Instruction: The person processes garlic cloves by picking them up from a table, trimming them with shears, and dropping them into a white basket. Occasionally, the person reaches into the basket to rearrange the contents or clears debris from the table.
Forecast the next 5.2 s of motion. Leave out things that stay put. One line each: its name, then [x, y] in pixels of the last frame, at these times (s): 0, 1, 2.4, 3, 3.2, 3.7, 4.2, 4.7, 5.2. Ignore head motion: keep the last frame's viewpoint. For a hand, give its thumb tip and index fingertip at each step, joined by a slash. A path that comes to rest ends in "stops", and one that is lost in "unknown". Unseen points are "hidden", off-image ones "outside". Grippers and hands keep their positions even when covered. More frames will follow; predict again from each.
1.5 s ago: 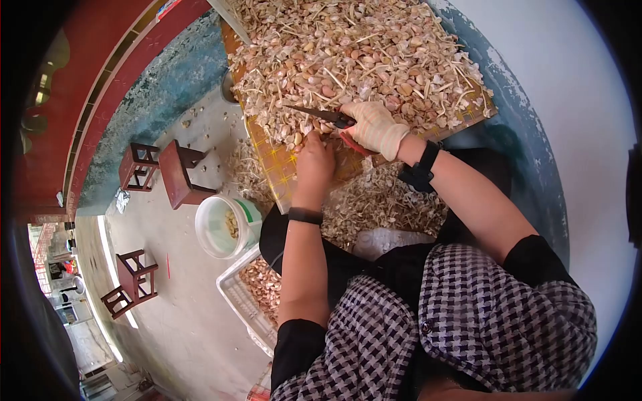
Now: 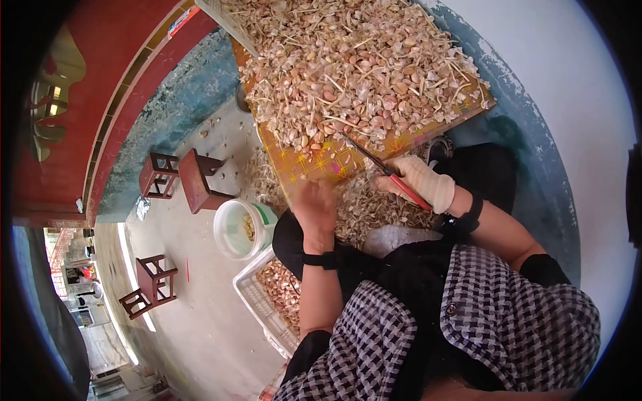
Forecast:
red-handled shears: [388, 172] [307, 146] [396, 119] [371, 135] [382, 143] [405, 195] [417, 214] [419, 234] [421, 206]
garlic clove: hidden hidden hidden [353, 154] [357, 167] [349, 199] [357, 228] hidden hidden
left hand: [310, 177]/[315, 179] [299, 162]/[297, 164] [311, 151]/[305, 158] [337, 152]/[348, 149] [358, 169]/[361, 155] [359, 202]/[362, 196] [368, 231]/[366, 222] [294, 288]/[300, 288] [304, 157]/[300, 155]
right hand: [376, 185]/[382, 183] [317, 144]/[312, 137] [385, 129]/[382, 129] [362, 150]/[362, 150] [366, 161]/[363, 160] [404, 213]/[412, 183] [424, 227]/[433, 203] [411, 251]/[417, 234] [416, 218]/[422, 209]

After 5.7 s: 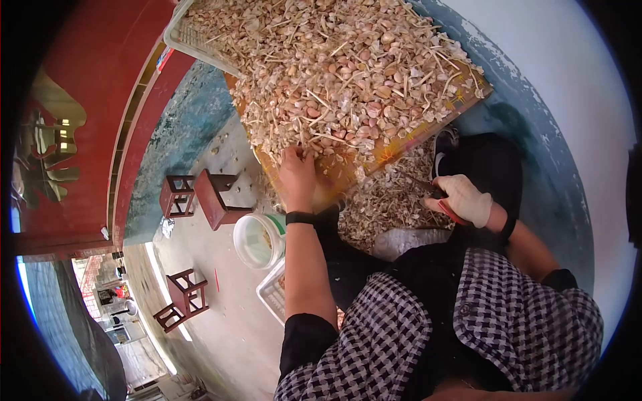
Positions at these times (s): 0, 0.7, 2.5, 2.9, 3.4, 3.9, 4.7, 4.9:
red-handled shears: [434, 191] [380, 195] [386, 210] [385, 205] [430, 212] [434, 233] [360, 130] [354, 134]
garlic clove: [299, 151] [359, 217] hidden hidden hidden hidden hidden hidden
garlic clove: hidden hidden [379, 233] [363, 219] [382, 211] [387, 223] hidden hidden
garlic clove: hidden hidden hidden hidden hidden hidden [329, 158] [325, 176]
left hand: [310, 152]/[299, 151] [371, 221]/[354, 194] [237, 255]/[232, 254] [368, 224]/[368, 210] [381, 216]/[377, 208] [387, 226]/[384, 222] [339, 155]/[339, 157] [318, 168]/[326, 168]
right hand: [426, 204]/[436, 194] [368, 213]/[364, 208] [379, 230]/[387, 235] [369, 223]/[369, 211] [429, 227]/[442, 201] [425, 245]/[437, 243] [371, 136]/[368, 121] [367, 139]/[359, 124]

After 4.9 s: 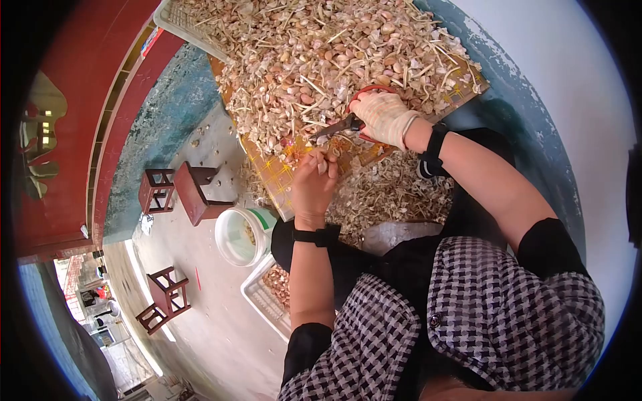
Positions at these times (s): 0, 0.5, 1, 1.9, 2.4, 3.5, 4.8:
red-handled shears: [351, 122] [342, 131] [394, 167] [410, 208] [380, 126] [400, 90] [372, 146]
garlic clove: [322, 164] [340, 146] [342, 176] [316, 232] hidden hidden hidden
garlic clove: hidden hidden hidden hidden hidden [351, 121] [357, 177]
left hand: [314, 156]/[323, 156] [346, 137]/[352, 135] [343, 175]/[347, 167] [315, 235]/[311, 224] [273, 273]/[267, 272] [362, 123]/[351, 123] [368, 175]/[371, 164]
right hand: [365, 128]/[357, 112] [359, 135]/[350, 121] [401, 186]/[409, 157] [397, 226]/[408, 222] [389, 130]/[384, 115] [393, 104]/[400, 97] [370, 170]/[370, 171]

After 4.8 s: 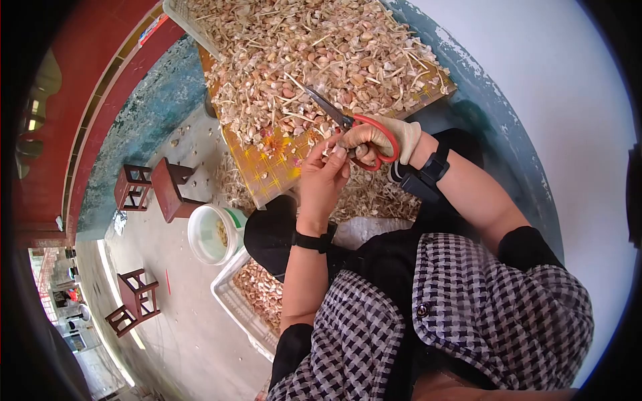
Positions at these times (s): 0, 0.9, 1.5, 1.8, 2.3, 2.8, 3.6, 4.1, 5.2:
red-handled shears: [344, 122] [385, 180] [403, 187] [407, 197] [393, 158] [320, 114] [363, 161] [409, 161] [389, 139]
garlic clove: [330, 151] [328, 171] [347, 190] [349, 194] hidden hidden hidden hidden hidden
garlic clove: hidden hidden hidden hidden hidden hidden hidden [348, 127] [326, 128]
left hand: [340, 149]/[343, 141] [327, 170]/[335, 171] [357, 203]/[336, 153] [362, 198]/[340, 160] [264, 287]/[267, 286] [304, 140]/[300, 136] [362, 179]/[365, 175] [340, 126]/[347, 128] [333, 129]/[337, 125]
right hand: [342, 142]/[342, 145] [385, 193]/[399, 176] [408, 200]/[418, 174] [405, 209]/[415, 194] [385, 172]/[393, 170] [326, 116]/[329, 106] [363, 178]/[362, 169] [395, 170]/[394, 171] [388, 152]/[396, 136]

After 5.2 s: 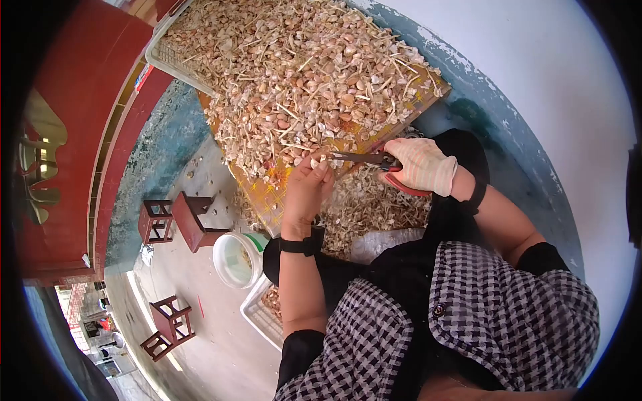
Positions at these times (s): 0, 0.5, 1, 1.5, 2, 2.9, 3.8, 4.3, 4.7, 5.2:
red-handled shears: [382, 160] [396, 192] [330, 116] [333, 127] [340, 162] [387, 194] [352, 242] [386, 210] [397, 113] [379, 107]
garlic clove: [318, 161] [343, 211] hidden hidden hidden hidden hidden hidden hidden hidden
garlic clove: hidden hidden hidden [322, 144] [322, 169] [334, 209] hidden hidden hidden hidden
left hand: [324, 162]/[329, 156] [342, 209]/[349, 211] [307, 155]/[316, 156] [315, 153]/[323, 152] [321, 168]/[330, 170] [348, 216]/[348, 205] [268, 331]/[272, 325] [302, 314]/[295, 307] [314, 214]/[312, 208] [353, 131]/[348, 126]
right hand: [382, 175]/[390, 156] [384, 210]/[395, 204] [335, 124]/[335, 112] [323, 141]/[329, 132] [332, 178]/[333, 173] [399, 206]/[404, 184] [352, 257]/[352, 254] [380, 226]/[380, 218] [392, 120]/[393, 116] [380, 116]/[385, 103]

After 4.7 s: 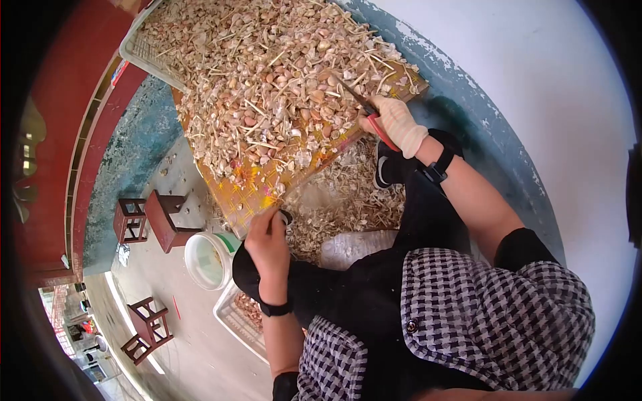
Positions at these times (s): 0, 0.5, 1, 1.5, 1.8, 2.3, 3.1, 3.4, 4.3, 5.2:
red-handled shears: [369, 110] [350, 104] [353, 166] [381, 159] [404, 144] [387, 136] [359, 158] [371, 169] [352, 153] [286, 117]
garlic clove: hidden [316, 125] [303, 151] hidden hidden hidden hidden hidden hidden hidden
garlic clove: hidden hidden hidden hidden [322, 113] [321, 127] [310, 174] [318, 177] [330, 172] hidden
left hand: [277, 216]/[275, 210] [322, 128]/[317, 123] [299, 154]/[298, 147] [297, 144]/[305, 142] [332, 115]/[320, 110] [325, 128]/[320, 123] [318, 174]/[321, 162] [328, 180]/[330, 171] [324, 170]/[335, 160] [276, 154]/[286, 153]
right hand: [363, 117]/[365, 113] [350, 113]/[356, 99] [346, 181]/[361, 159] [368, 172]/[374, 176] [390, 163]/[394, 153] [380, 149]/[393, 134] [361, 178]/[368, 144] [378, 184]/[390, 155] [343, 171]/[344, 159] [294, 121]/[299, 112]

